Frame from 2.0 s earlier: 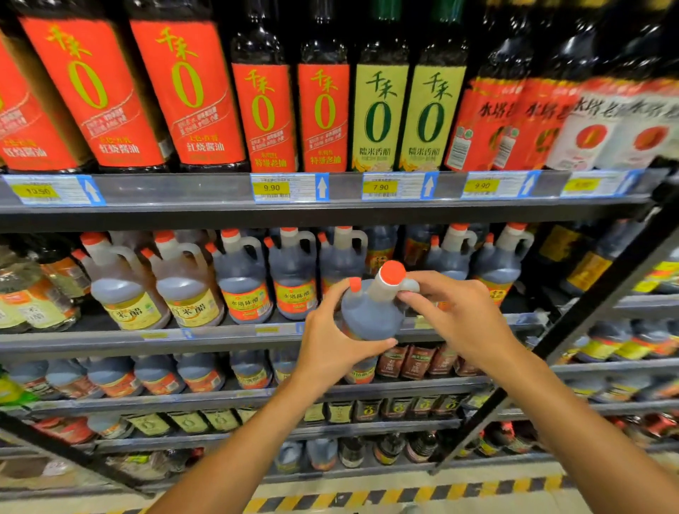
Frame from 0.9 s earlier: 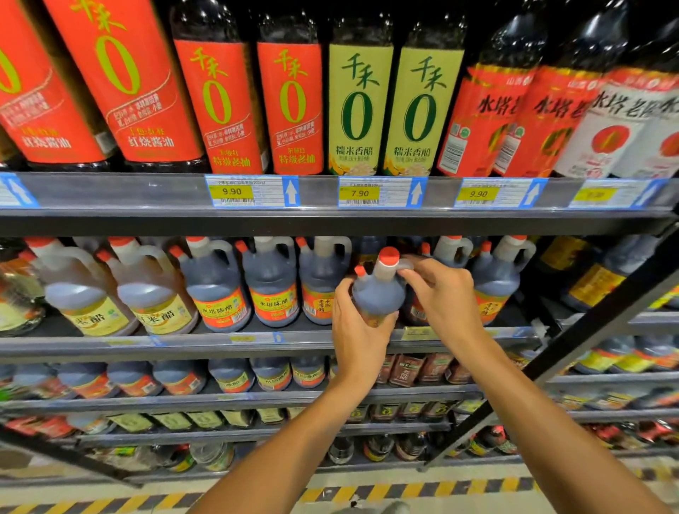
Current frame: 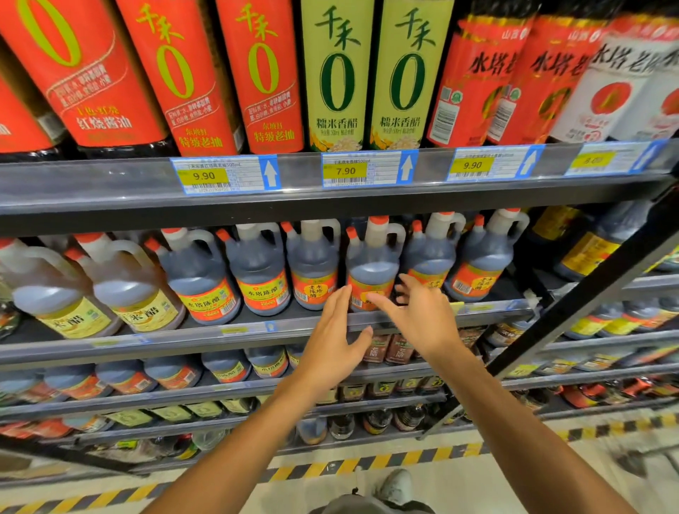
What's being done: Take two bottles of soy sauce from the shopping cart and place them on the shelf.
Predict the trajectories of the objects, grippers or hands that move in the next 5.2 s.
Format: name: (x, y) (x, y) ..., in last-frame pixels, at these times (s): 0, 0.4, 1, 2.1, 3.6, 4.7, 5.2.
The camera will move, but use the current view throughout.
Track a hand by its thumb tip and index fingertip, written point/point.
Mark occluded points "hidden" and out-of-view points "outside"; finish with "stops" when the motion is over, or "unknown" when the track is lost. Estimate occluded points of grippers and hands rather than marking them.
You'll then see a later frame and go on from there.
left hand: (374, 325)/(350, 282) (328, 299)/(323, 264) (396, 324)/(389, 281) (441, 277)/(410, 277) (214, 298)/(178, 292) (88, 327)/(38, 303) (68, 357)/(18, 321)
right hand: (369, 292)/(396, 281) (365, 286)/(396, 294) (473, 292)/(486, 294) (476, 282)/(491, 263) (233, 234)/(250, 226) (125, 322)/(161, 342) (139, 357)/(156, 315)

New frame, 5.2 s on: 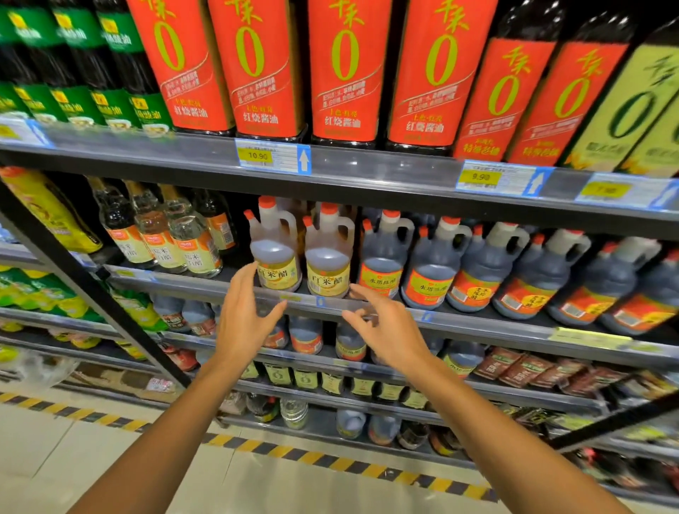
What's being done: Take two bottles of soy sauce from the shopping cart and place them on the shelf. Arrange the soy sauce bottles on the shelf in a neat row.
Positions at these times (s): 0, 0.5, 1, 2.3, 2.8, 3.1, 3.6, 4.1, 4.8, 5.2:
left hand: (285, 300)/(258, 265) (582, 438)/(547, 362) outside outside outside outside outside outside outside outside
right hand: (345, 312)/(353, 283) outside outside outside outside outside outside outside outside outside

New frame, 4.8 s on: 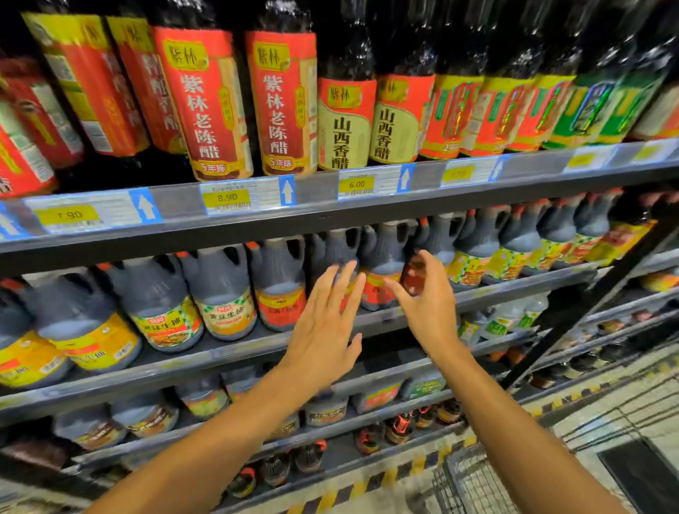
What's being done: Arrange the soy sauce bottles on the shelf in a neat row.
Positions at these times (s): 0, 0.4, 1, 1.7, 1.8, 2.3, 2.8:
left hand: (360, 332)/(356, 273) (349, 329)/(355, 276) (351, 326)/(361, 279) (441, 315)/(453, 265) (453, 316)/(471, 270) (464, 308)/(493, 265) (462, 308)/(492, 266)
right hand: (387, 280)/(417, 251) (385, 278)/(407, 261) (471, 274)/(486, 253) (487, 270)/(514, 241) (510, 268)/(542, 241) (517, 263)/(565, 236) (516, 265)/(569, 243)

